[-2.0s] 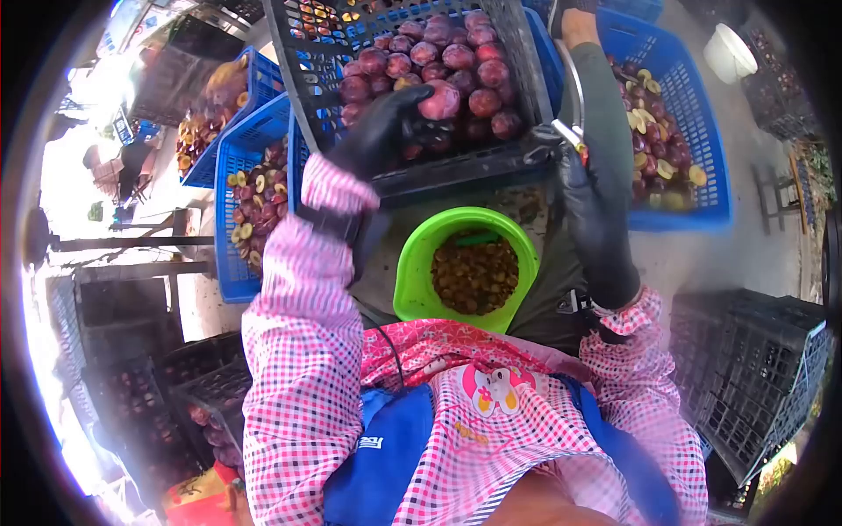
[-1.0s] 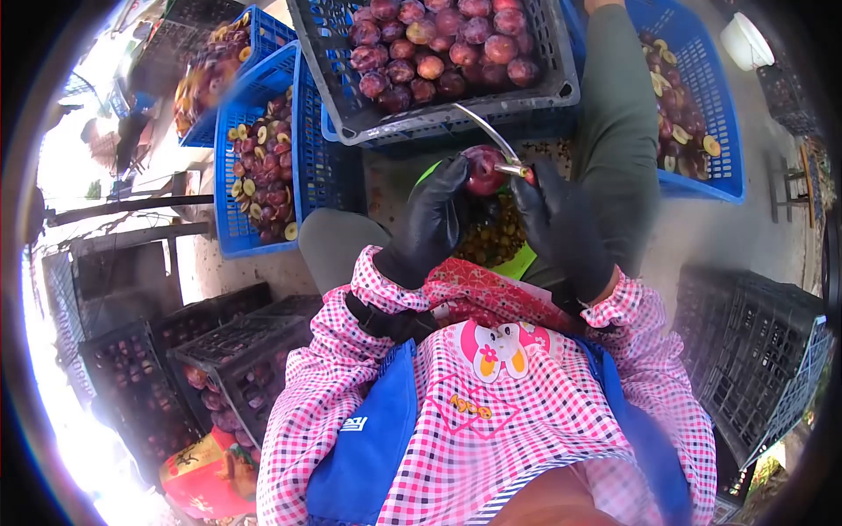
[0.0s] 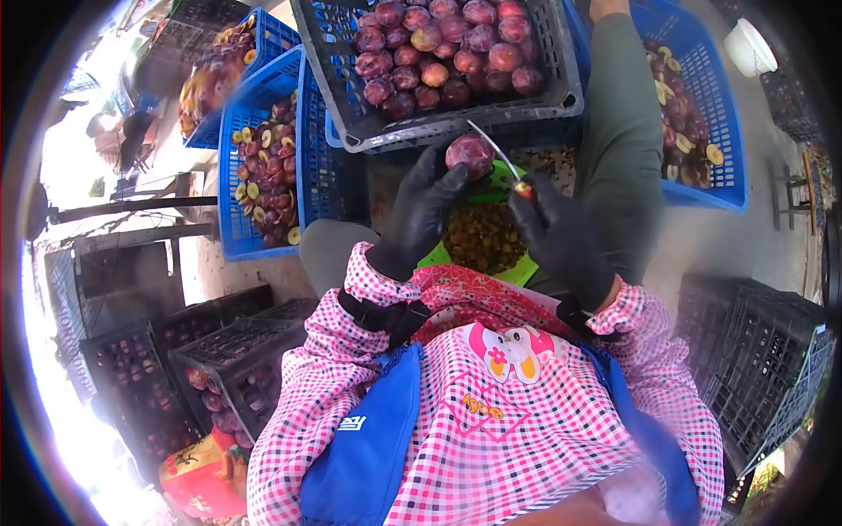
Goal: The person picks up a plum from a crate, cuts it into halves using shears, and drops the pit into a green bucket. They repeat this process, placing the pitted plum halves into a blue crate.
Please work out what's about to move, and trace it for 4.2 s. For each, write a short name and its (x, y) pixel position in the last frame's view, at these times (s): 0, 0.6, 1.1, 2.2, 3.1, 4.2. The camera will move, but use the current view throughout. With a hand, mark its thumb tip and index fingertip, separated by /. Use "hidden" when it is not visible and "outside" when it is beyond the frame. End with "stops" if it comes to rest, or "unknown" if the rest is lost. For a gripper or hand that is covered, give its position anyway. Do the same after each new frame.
curved knife with red handle: (510, 171) (498, 186) (497, 197) (512, 169) (504, 180) (658, 117)
purple-red plum: (470, 156) (483, 172) (485, 179) (478, 191) (483, 231) hidden
small orange-red plum: (434, 74) (434, 74) (434, 74) (434, 74) (434, 74) (467, 60)
left hand: (463, 164)/(466, 132) (480, 183)/(483, 162) (468, 180)/(489, 166) (448, 178)/(485, 176) (463, 192)/(506, 192) (461, 69)/(470, 63)
right hand: (515, 200)/(522, 188) (500, 214)/(510, 201) (498, 224)/(505, 194) (489, 223)/(520, 181) (488, 236)/(502, 188) (647, 134)/(646, 120)

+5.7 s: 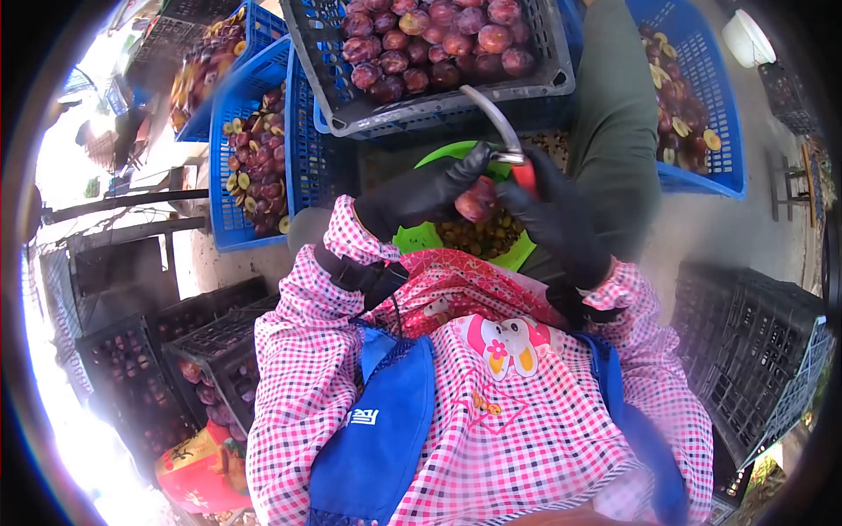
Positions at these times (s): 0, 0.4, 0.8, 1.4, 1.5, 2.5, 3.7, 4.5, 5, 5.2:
curved knife with red handle: (512, 151) (519, 165) (486, 194) (489, 191) (489, 190) (497, 164) (549, 145) (742, 90) (711, 107) (681, 109)
small orange-red plum: (478, 200) (466, 169) (460, 167) (476, 174) (476, 173) (487, 197) (470, 198) hidden hidden hidden
large purple plum: (503, 11) (503, 11) (503, 11) (503, 11) (503, 11) (503, 11) (503, 11) (503, 11) (513, 8) (519, 7)
left hand: (475, 140)/(498, 176) (466, 179)/(477, 155) (464, 175)/(473, 156) (480, 181)/(479, 152) (471, 186)/(480, 157) (460, 182)/(483, 175) (453, 170)/(492, 183) (291, 62)/(291, 58) (509, 21)/outside (516, 11)/(516, 4)
right hand: (503, 184)/(499, 168) (514, 190)/(513, 179) (490, 222)/(499, 201) (487, 220)/(495, 191) (486, 219)/(496, 190) (475, 223)/(504, 172) (545, 169)/(526, 151) (705, 85)/(717, 72) (691, 113)/(694, 104) (664, 122)/(661, 110)

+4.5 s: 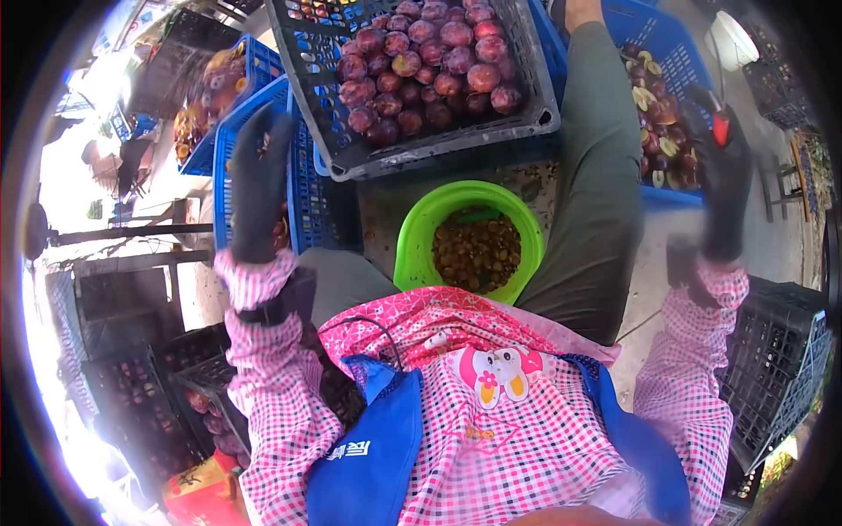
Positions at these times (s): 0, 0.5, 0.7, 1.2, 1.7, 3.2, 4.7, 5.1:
curved knife with red handle: (720, 108) (690, 129) (661, 136) (491, 222) (492, 221) (484, 219) (489, 203) (719, 91)
large purple plum: (491, 50) (496, 50) (497, 50) (467, 188) (474, 195) (468, 198) (479, 255) hidden
left hand: (291, 114)/(290, 107) (495, 59)/(486, 35) (499, 53)/(500, 43) (452, 203)/(470, 171) (469, 208)/(479, 182) (462, 215)/(471, 178) (457, 220)/(503, 235) (250, 165)/(247, 155)
right hand: (681, 110)/(694, 93) (670, 138)/(674, 128) (644, 152)/(641, 140) (496, 251)/(509, 243) (489, 249)/(502, 239) (483, 250)/(489, 222) (479, 256)/(490, 213) (690, 98)/(703, 88)

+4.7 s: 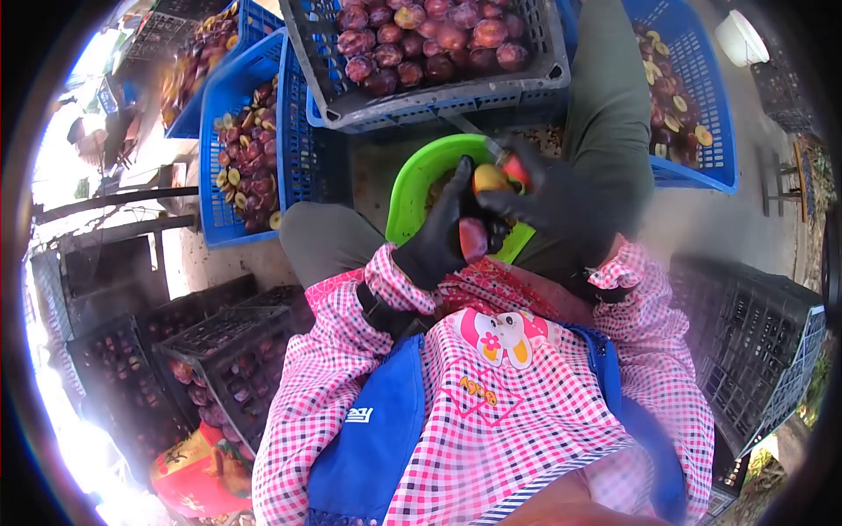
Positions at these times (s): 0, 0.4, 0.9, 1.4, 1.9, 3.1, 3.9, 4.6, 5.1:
curved knife with red handle: (497, 150) (736, 70) (706, 114) (595, 114) (507, 175) (501, 178) (496, 179) (508, 134) (504, 157)
large red plum: (491, 33) (491, 33) (496, 38) (503, 47) (470, 145) (486, 151) (477, 150) (492, 170) (481, 188)
left hand: (461, 167)/(509, 187) (240, 106)/(237, 99) (499, 31)/(506, 17) (496, 20)/(529, 46) (433, 127)/(475, 128) (490, 160)/(490, 134) (479, 166)/(480, 139) (472, 163)/(489, 150) (483, 186)/(492, 161)
right hand: (486, 205)/(497, 161) (708, 70)/(720, 65) (684, 116)/(685, 116) (596, 139)/(585, 123) (507, 200)/(517, 193) (498, 200)/(506, 177) (492, 204)/(500, 186) (475, 201)/(504, 148) (523, 178)/(535, 136)

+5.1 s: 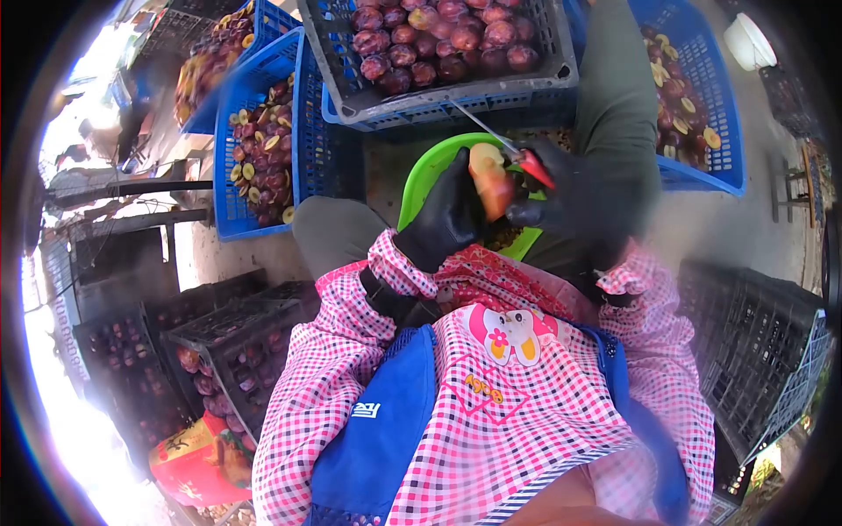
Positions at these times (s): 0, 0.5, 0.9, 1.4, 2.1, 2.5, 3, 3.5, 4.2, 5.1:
curved knife with red handle: (513, 151) (713, 68) (698, 104) (663, 101) (520, 166) (526, 172) (499, 171) (495, 168) (503, 172) (515, 137)
mottled red-purple plum: hidden hidden hidden (507, 31) (492, 161) (487, 148) (470, 141) (482, 146) (486, 144) (498, 171)
left hand: (492, 179)/(502, 155) (257, 116)/(259, 104) (466, 16)/(463, 4) (481, 24)/(502, 27) (479, 158)/(498, 140) (482, 154)/(491, 132) (462, 144)/(468, 120) (459, 137)/(485, 124) (474, 145)/(492, 126) (464, 156)/(497, 149)
right hand: (532, 170)/(543, 132) (691, 75)/(701, 69) (683, 110)/(686, 95) (645, 136)/(654, 111) (517, 190)/(526, 175) (525, 182)/(514, 187) (504, 197)/(513, 183) (497, 190)/(505, 175) (498, 196)/(506, 175) (480, 195)/(511, 142)

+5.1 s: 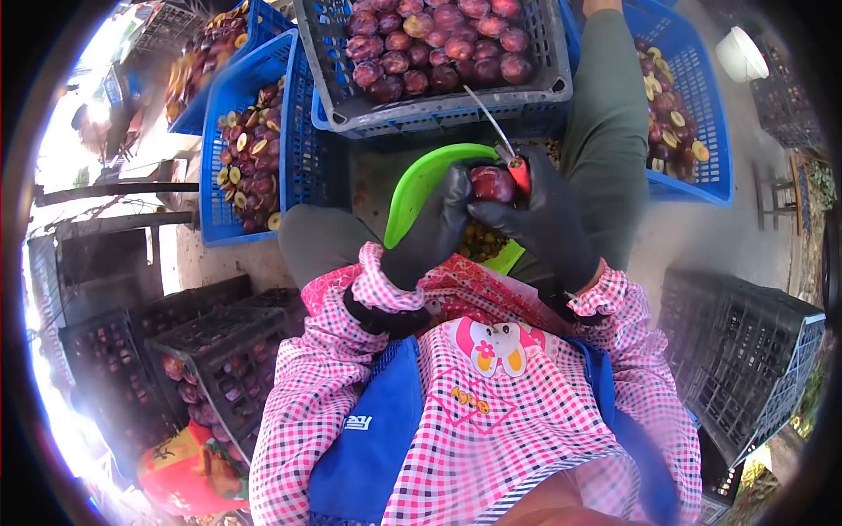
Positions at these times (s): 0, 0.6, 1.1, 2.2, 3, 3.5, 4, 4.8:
curved knife with red handle: (509, 151) (475, 231) (519, 153) (688, 121) (519, 160) (512, 174) (530, 168) (495, 185)
dark purple plum: (516, 68) (516, 68) (516, 68) hidden (479, 172) (487, 179) (479, 157) (482, 164)
left hand: (457, 169)/(490, 162) (502, 217)/(517, 211) (466, 165)/(503, 174) (522, 70)/(527, 67) (450, 162)/(480, 148) (477, 178)/(491, 159) (465, 159)/(476, 137) (475, 171)/(465, 132)
right hand: (473, 209)/(505, 156) (484, 252)/(489, 219) (528, 162)/(529, 149) (671, 129)/(670, 120) (519, 181)/(524, 170) (509, 196)/(517, 187) (526, 186)/(515, 206) (491, 212)/(501, 201)

